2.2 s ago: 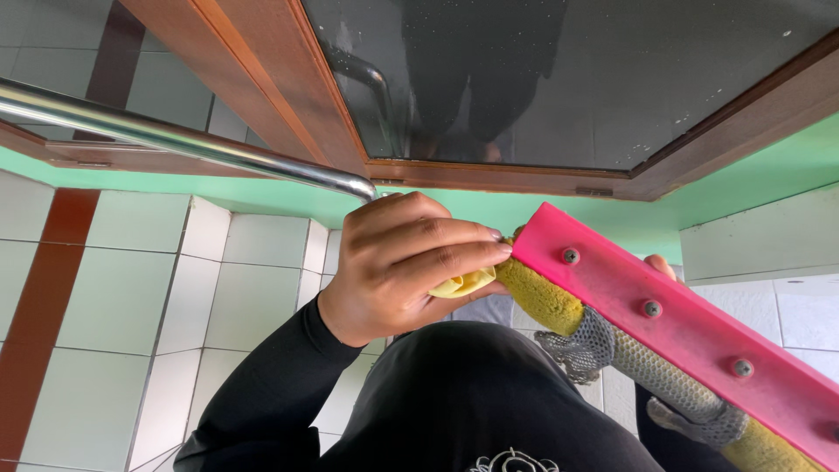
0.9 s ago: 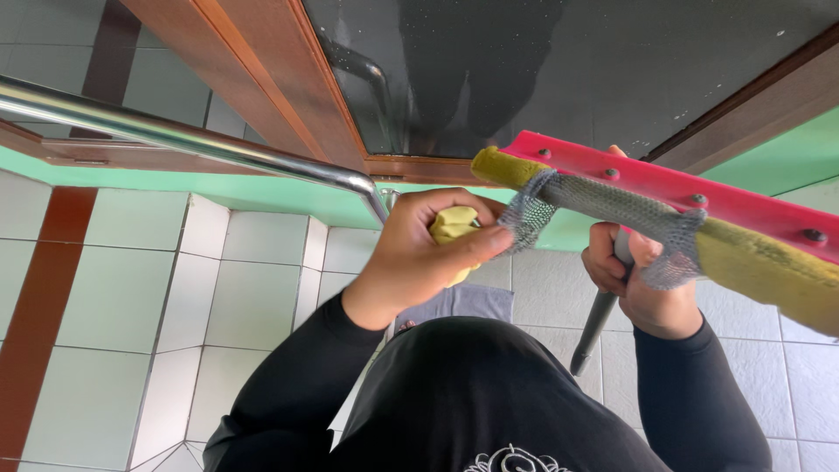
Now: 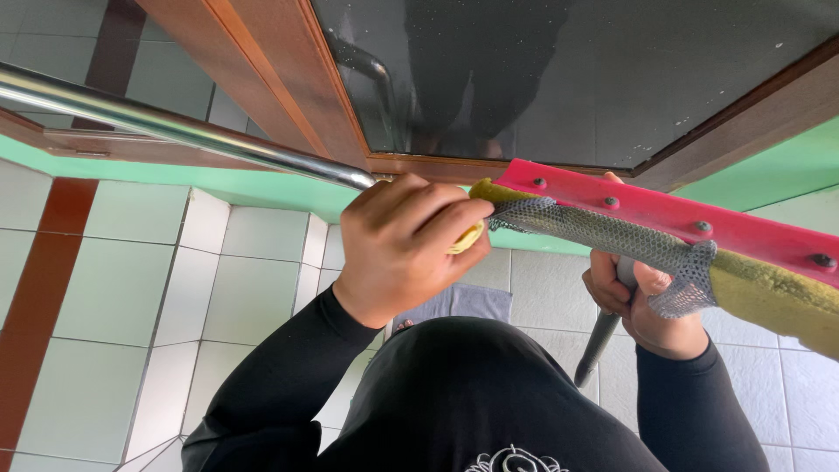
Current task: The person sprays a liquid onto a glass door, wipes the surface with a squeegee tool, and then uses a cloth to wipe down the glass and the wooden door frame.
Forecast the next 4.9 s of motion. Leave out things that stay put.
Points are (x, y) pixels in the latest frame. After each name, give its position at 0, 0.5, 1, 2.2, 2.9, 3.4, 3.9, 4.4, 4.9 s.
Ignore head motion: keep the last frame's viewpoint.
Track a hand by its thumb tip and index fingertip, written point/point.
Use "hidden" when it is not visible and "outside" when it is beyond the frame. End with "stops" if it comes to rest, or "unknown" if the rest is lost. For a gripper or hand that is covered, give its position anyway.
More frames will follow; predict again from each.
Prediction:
pink squeegee with yellow sponge and grey handle: (653, 229) (643, 276) (654, 273) (660, 322) (666, 326) (676, 338) (675, 345) (689, 358) (661, 370)
yellow cloth: (465, 237) (436, 206) (479, 267) (492, 271) (499, 289) (443, 251) (453, 269) (465, 266) (463, 254)
left hand: (485, 222)/(484, 209) (468, 241)/(467, 236) (516, 278)/(528, 242) (515, 264)/(516, 259) (525, 282)/(529, 260) (490, 265)/(491, 225) (496, 289)/(486, 277) (494, 294)/(493, 285) (500, 278)/(492, 270)
right hand: (659, 269)/(599, 179) (635, 237)/(604, 215) (640, 318)/(615, 227) (636, 292)/(623, 258) (646, 302)/(632, 275) (656, 314)/(642, 290) (663, 330)/(649, 307) (695, 346)/(680, 318) (617, 318)/(611, 330)

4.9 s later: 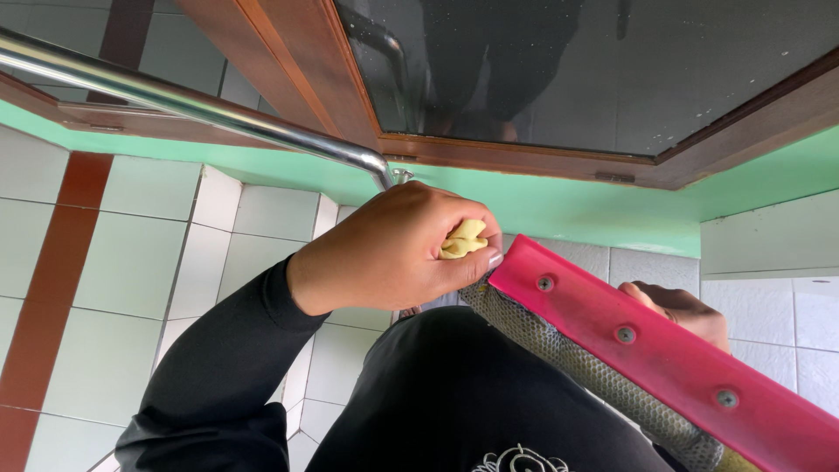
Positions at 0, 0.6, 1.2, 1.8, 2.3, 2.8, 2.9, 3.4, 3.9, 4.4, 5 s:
pink squeegee with yellow sponge and grey handle: (669, 367) (681, 260) (668, 160) (595, 177) (604, 178) (604, 183) (601, 184) (602, 188) (604, 191) (601, 193) (593, 199)
yellow cloth: (461, 239) (397, 182) (447, 195) (456, 189) (477, 207) (465, 204) (467, 201) (473, 220) (457, 221) (437, 201) (523, 192)
left hand: (499, 264)/(492, 256) (454, 199)/(457, 166) (501, 198)/(474, 219) (507, 189)/(475, 187) (519, 207)/(495, 215) (488, 190)/(464, 190) (489, 191)/(462, 191) (478, 196)/(466, 194) (485, 210)/(458, 215) (496, 237)/(462, 174) (515, 196)/(505, 181)
right hand: (626, 311)/(619, 323) (682, 267)/(636, 289) (707, 149)/(659, 194) (625, 165)/(557, 189) (632, 169)/(598, 210) (635, 176)/(569, 196) (634, 178)/(567, 199) (639, 187)/(591, 214) (639, 190)/(601, 220) (635, 190)/(594, 220) (615, 197)/(595, 232)

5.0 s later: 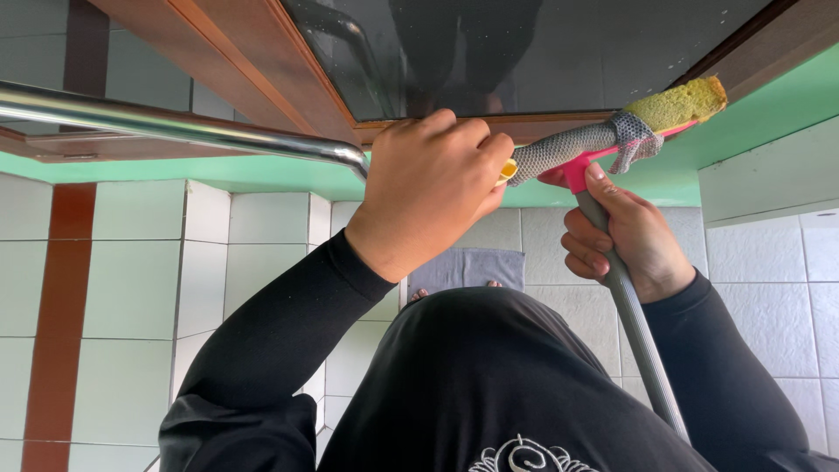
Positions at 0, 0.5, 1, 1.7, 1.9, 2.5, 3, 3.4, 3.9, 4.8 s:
pink squeegee with yellow sponge and grey handle: (577, 168) (579, 167) (575, 167) (581, 165) (581, 169) (590, 173) (584, 171) (593, 166) (603, 159) (515, 206)
yellow cloth: (506, 170) (504, 181) (507, 167) (523, 184) (508, 193) (459, 196) (485, 180) (490, 195) (436, 192) (521, 154)
left hand: (499, 175)/(486, 162) (490, 174)/(480, 170) (507, 172)/(488, 163) (504, 172)/(500, 169) (504, 193)/(508, 172) (498, 205)/(484, 153) (485, 196)/(479, 174) (484, 188)/(485, 170) (474, 204)/(465, 155) (552, 170)/(555, 149)
right hand: (598, 163)/(583, 201) (609, 164)/(564, 188) (599, 163)/(562, 192) (604, 166)/(574, 191) (602, 167)/(578, 196) (615, 173)/(593, 207) (609, 171)/(590, 203) (619, 165)/(602, 202) (628, 156)/(608, 198) (510, 226)/(504, 239)

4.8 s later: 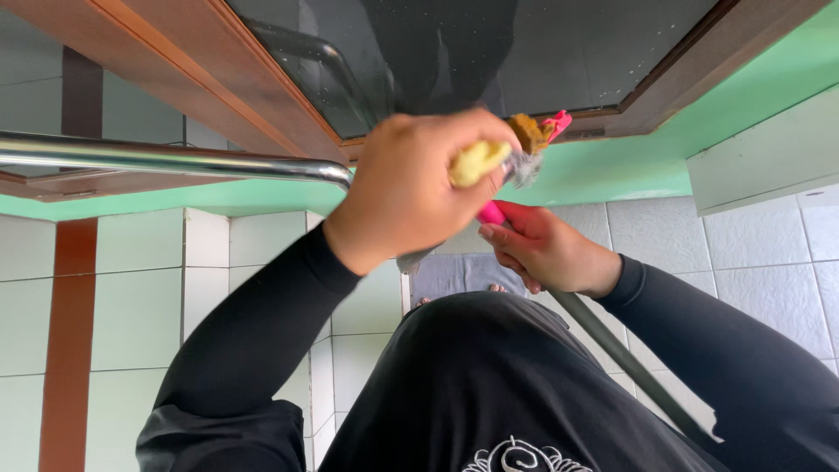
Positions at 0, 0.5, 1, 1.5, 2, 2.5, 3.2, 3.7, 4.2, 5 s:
pink squeegee with yellow sponge and grey handle: (490, 210) (489, 213) (481, 222) (525, 211) (538, 230) (566, 205) (581, 200) (609, 201) (599, 206) (639, 188)
yellow cloth: (477, 161) (473, 150) (468, 126) (472, 225) (474, 202) (440, 235) (453, 239) (452, 227) (450, 220) (447, 248)
left hand: (508, 174)/(509, 154) (526, 165)/(500, 145) (523, 129)/(504, 134) (506, 244)/(488, 198) (514, 230)/(508, 222) (481, 243)/(476, 232) (491, 260)/(484, 243) (493, 246)/(489, 235) (487, 244)/(479, 240) (477, 251)/(482, 231)
right hand: (487, 230)/(484, 243) (483, 237)/(483, 249) (478, 252)/(479, 248) (488, 255)/(489, 271) (495, 264)/(481, 243) (588, 213)/(566, 149) (596, 271)/(609, 179) (597, 297)/(648, 192) (557, 300)/(624, 208) (574, 273)/(676, 198)

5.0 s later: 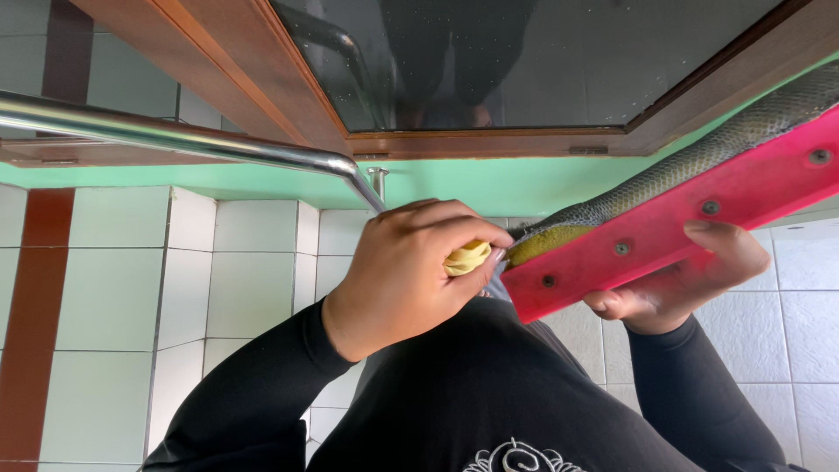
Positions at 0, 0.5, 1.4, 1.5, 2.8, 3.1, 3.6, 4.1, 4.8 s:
pink squeegee with yellow sponge and grey handle: (669, 216) (683, 222) (680, 201) (681, 202) (722, 262) (718, 261) (679, 254) (647, 245) (502, 230)
yellow cloth: (467, 257) (475, 289) (496, 280) (496, 281) (497, 309) (447, 299) (480, 254) (472, 271) (435, 236)
left hand: (498, 263)/(505, 243) (492, 285)/(507, 258) (489, 277)/(470, 309) (486, 275)/(467, 310) (518, 285)/(481, 314) (496, 283)/(436, 298) (525, 298)/(518, 264) (510, 293)/(506, 273) (471, 252)/(480, 249)
right hand: (587, 292)/(698, 229) (609, 297)/(715, 230) (625, 284)/(715, 216) (621, 284)/(715, 217) (620, 323)/(732, 271) (581, 331)/(679, 275) (588, 328)/(695, 281) (566, 330)/(659, 258) (535, 292)/(523, 285)

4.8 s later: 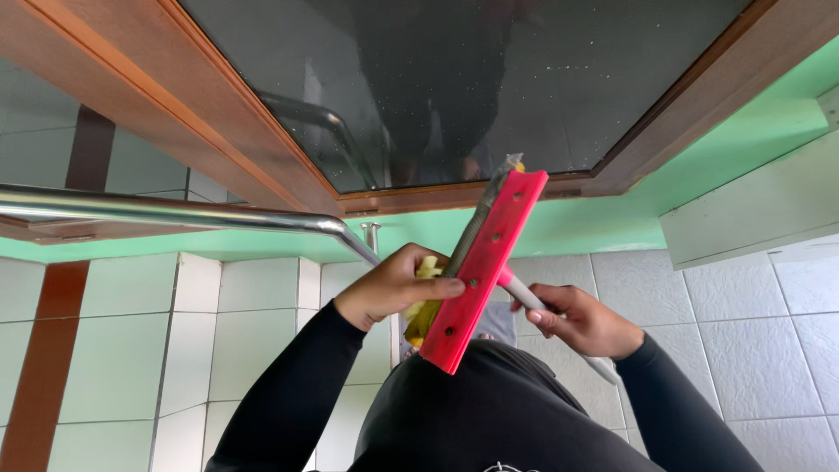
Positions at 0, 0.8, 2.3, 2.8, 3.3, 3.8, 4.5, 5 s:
pink squeegee with yellow sponge and grey handle: (488, 266) (538, 144) (501, 140) (477, 48) (452, 182) (477, 179) (372, 173) (589, 161)
yellow cloth: (425, 278) (383, 284) (377, 311) (368, 314) (345, 328) (357, 321) (407, 306) (379, 311)
left hand: (458, 290)/(468, 286) (403, 264)/(406, 254) (391, 287)/(395, 280) (379, 293)/(385, 285) (356, 304)/(362, 295) (371, 300)/(378, 291) (421, 286)/(428, 278) (389, 287)/(396, 281)
right hand: (527, 322)/(517, 316) (527, 187)/(529, 191) (489, 178)/(492, 169) (459, 48)/(463, 56) (468, 214)/(483, 214) (510, 199)/(520, 182) (411, 182)/(431, 164) (588, 193)/(605, 188)

